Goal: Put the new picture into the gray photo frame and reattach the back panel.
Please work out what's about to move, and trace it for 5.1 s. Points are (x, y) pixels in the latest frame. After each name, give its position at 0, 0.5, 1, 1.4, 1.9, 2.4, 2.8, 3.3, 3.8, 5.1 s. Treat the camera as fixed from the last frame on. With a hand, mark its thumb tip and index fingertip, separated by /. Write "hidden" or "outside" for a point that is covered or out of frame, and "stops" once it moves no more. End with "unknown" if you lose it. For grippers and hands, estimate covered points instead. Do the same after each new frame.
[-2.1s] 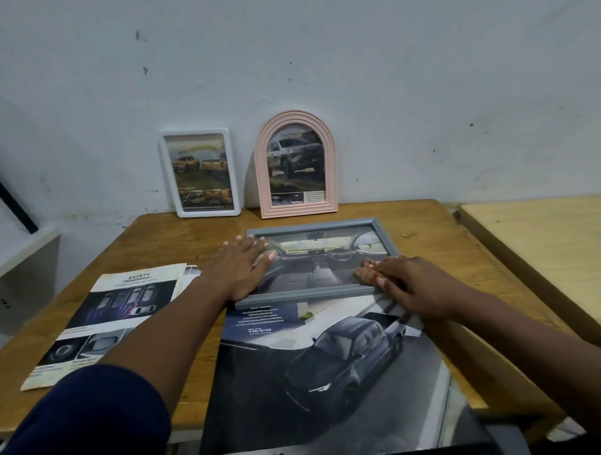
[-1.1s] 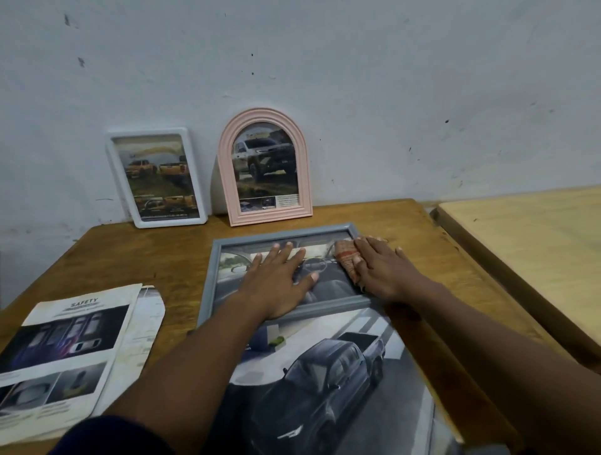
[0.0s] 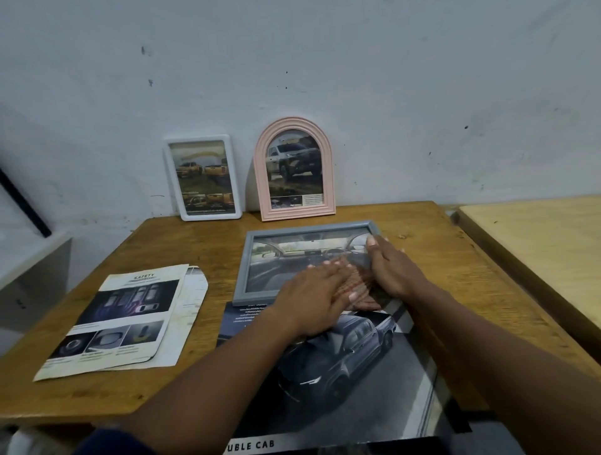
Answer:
gray rectangular photo frame: (315, 263) (317, 261) (319, 259) (320, 256) (318, 259) (322, 260) (322, 259) (321, 256) (323, 255) (398, 182)
red checked cloth: (360, 286) (269, 279) (276, 258) (287, 236) (349, 240) (330, 234) (353, 226) (416, 256) (451, 312) (451, 312)
left hand: (352, 292)/(349, 260) (256, 284)/(256, 263) (268, 253)/(259, 238) (279, 227)/(270, 217) (341, 232)/(337, 219) (300, 221)/(292, 205) (276, 242)/(261, 227) (276, 235)/(262, 223) (263, 259)/(248, 263) (323, 196)/(312, 178)
right hand: (369, 236)/(370, 238) (358, 258)/(365, 246) (361, 237)/(374, 222) (362, 237)/(375, 221) (361, 242)/(373, 220) (336, 237)/(333, 221) (362, 236)/(362, 226) (425, 245)/(424, 249) (403, 259)/(415, 251) (479, 188)/(488, 180)

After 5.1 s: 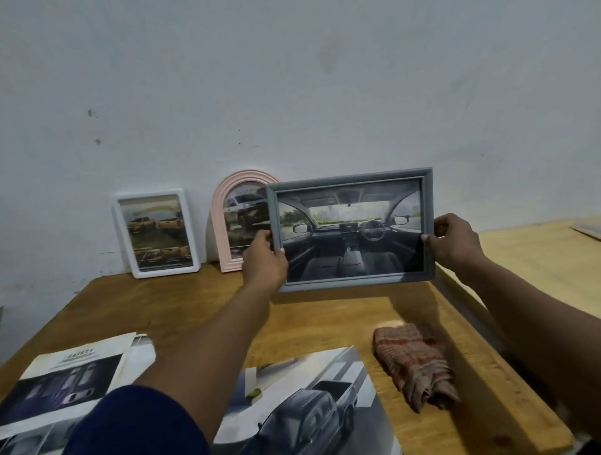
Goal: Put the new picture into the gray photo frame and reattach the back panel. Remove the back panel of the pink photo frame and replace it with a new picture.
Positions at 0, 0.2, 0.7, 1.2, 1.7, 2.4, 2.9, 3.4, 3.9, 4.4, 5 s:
gray rectangular photo frame: (351, 230) (367, 223) (364, 210) stops
pink arched photo frame: (244, 220) (244, 220) (244, 220) (244, 220) (244, 220) (255, 232) (297, 283) (245, 299) (264, 324) (274, 330) (275, 331)
brown arched back panel: hidden hidden hidden hidden hidden hidden hidden (250, 294) (265, 322) (275, 328) (277, 330)
arched picture with white truck and ADVANCED print: (246, 220) (246, 220) (246, 220) (246, 220) (246, 220) (256, 230) (295, 278) hidden hidden hidden hidden
left hand: (280, 248)/(269, 230) (310, 239)/(294, 222) (330, 231)/(303, 203) (336, 238)/(311, 207) (268, 231)/(241, 203) (226, 246)/(216, 230) (263, 290)/(264, 305) (214, 234)/(224, 255) (222, 311)/(220, 319) (246, 301)/(234, 282) (240, 295)/(228, 279)
right hand: (425, 233)/(433, 224) (432, 224)/(439, 218) (413, 218)/(418, 212) (406, 220)/(416, 209) (307, 219)/(313, 205) (289, 234)/(293, 223) (322, 242)/(321, 246) (245, 243)/(245, 250) (283, 319)/(289, 310) (256, 291)/(258, 274) (242, 282)/(252, 272)

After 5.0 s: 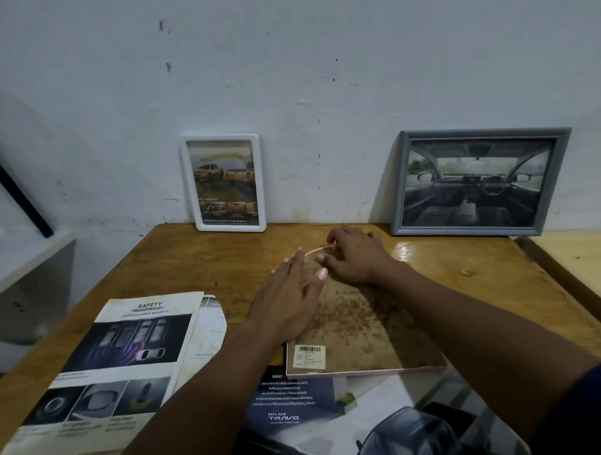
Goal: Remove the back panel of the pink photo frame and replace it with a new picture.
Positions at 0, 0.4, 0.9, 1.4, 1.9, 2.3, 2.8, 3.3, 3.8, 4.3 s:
pink arched photo frame: (357, 317) (359, 316) (359, 315) (360, 313) (360, 316) (359, 315) (352, 311) (359, 353) (355, 313) (334, 301)
brown arched back panel: (357, 315) (360, 314) (359, 313) (360, 311) (360, 314) (359, 312) (352, 300) (387, 275) (481, 291) (430, 295)
arched picture with white truck and ADVANCED print: hidden hidden hidden hidden hidden hidden hidden (359, 352) (352, 309) (330, 296)
left hand: (322, 271)/(303, 247) (323, 271)/(299, 248) (323, 270)/(299, 248) (323, 271)/(299, 248) (324, 269)/(298, 248) (322, 268)/(300, 244) (318, 271)/(296, 242) (340, 244)/(317, 217) (339, 288)/(317, 257) (310, 278)/(292, 256)
right hand: (318, 253)/(327, 242) (325, 244)/(333, 240) (331, 253)/(336, 248) (323, 252)/(331, 244) (316, 235)/(329, 241) (315, 230)/(330, 234) (350, 238)/(356, 225) (437, 240)/(424, 216) (520, 261)/(513, 245) (450, 271)/(452, 257)

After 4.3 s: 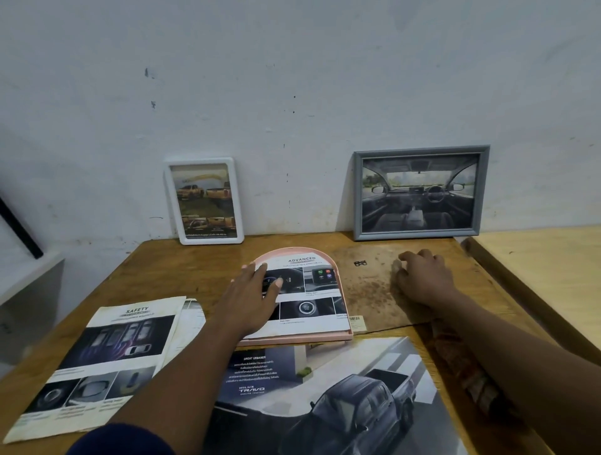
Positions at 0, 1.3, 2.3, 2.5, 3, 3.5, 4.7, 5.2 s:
pink arched photo frame: (297, 296) (281, 322) (281, 322) (281, 322) (281, 301) (281, 296) (277, 308) (280, 295)
arched picture with white truck and ADVANCED print: (299, 296) (289, 270) (393, 412) (396, 412) (378, 397) stops
arched dark car picture with white back: (187, 326) (187, 326) (187, 326) (187, 326) (187, 326) (187, 326) (214, 296) (292, 295)
left hand: (278, 279)/(264, 262) (269, 263)/(264, 258) (338, 389)/(321, 362) (333, 380)/(318, 358) (255, 301)/(243, 285) (235, 292)/(228, 285) (149, 333)/(137, 320) (243, 288)/(234, 275)
right hand: (397, 267)/(401, 256) (305, 259)/(311, 232) (415, 436)/(412, 368) (409, 422)/(417, 361) (326, 289)/(330, 286) (294, 277)/(302, 263) (215, 238)/(212, 229) (306, 250)/(305, 251)

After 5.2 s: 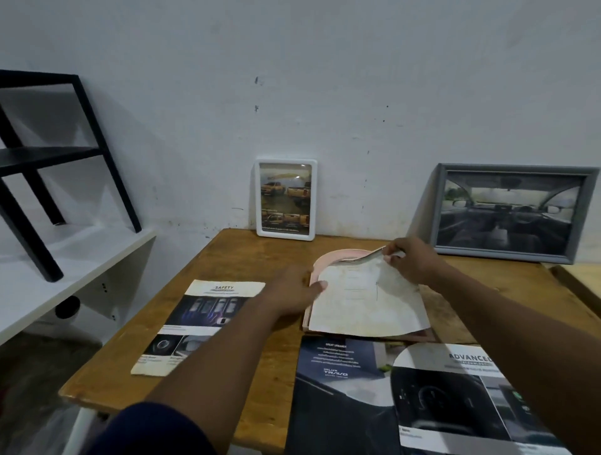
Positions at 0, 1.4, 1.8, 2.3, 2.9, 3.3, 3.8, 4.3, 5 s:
brown arched back panel: (470, 310) (453, 301) (458, 302) (491, 277) (376, 287) (365, 289) stops
left hand: (326, 282)/(315, 269) (362, 288)/(343, 267) (362, 289)/(343, 268) (357, 292)/(341, 269) (336, 267)/(335, 258) (337, 288)/(337, 273) (351, 278)/(339, 257) stops
right hand: (386, 254)/(384, 255) (442, 289)/(473, 273) (438, 292)/(487, 276) (499, 253)/(534, 246) (394, 271)/(412, 270) (379, 280)/(393, 272) (371, 273)/(377, 262) (369, 272)/(379, 263) (390, 270)/(399, 267)

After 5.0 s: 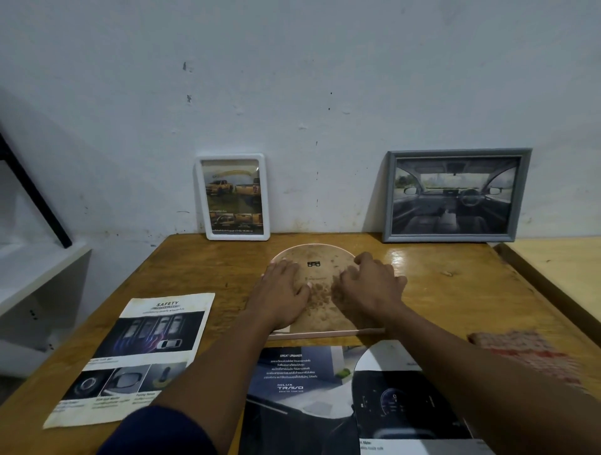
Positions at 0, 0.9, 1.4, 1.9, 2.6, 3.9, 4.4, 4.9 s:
red checked cloth: (526, 358) (526, 358) (526, 358) (526, 358) (539, 377) (336, 276) (309, 283) (339, 295)
pink arched photo frame: (321, 292) (344, 278) (340, 295) (345, 296) (342, 299) (341, 301) (340, 295) (344, 295)
arched dark car picture with white back: hidden (342, 272) (340, 291) (348, 290) (339, 294) (334, 297) (340, 291) (340, 290)
left hand: (309, 281)/(297, 260) (317, 237)/(317, 251) (309, 285)/(294, 274) (371, 302)/(355, 271) (432, 310)/(409, 281) (307, 282)/(300, 267) (296, 269)/(293, 262) (303, 274)/(294, 262)
right hand: (345, 266)/(355, 261) (367, 240)/(373, 225) (377, 285)/(379, 267) (416, 296)/(411, 277) (503, 341)/(487, 316) (337, 286)/(344, 267) (303, 286)/(300, 280) (333, 308)/(339, 283)

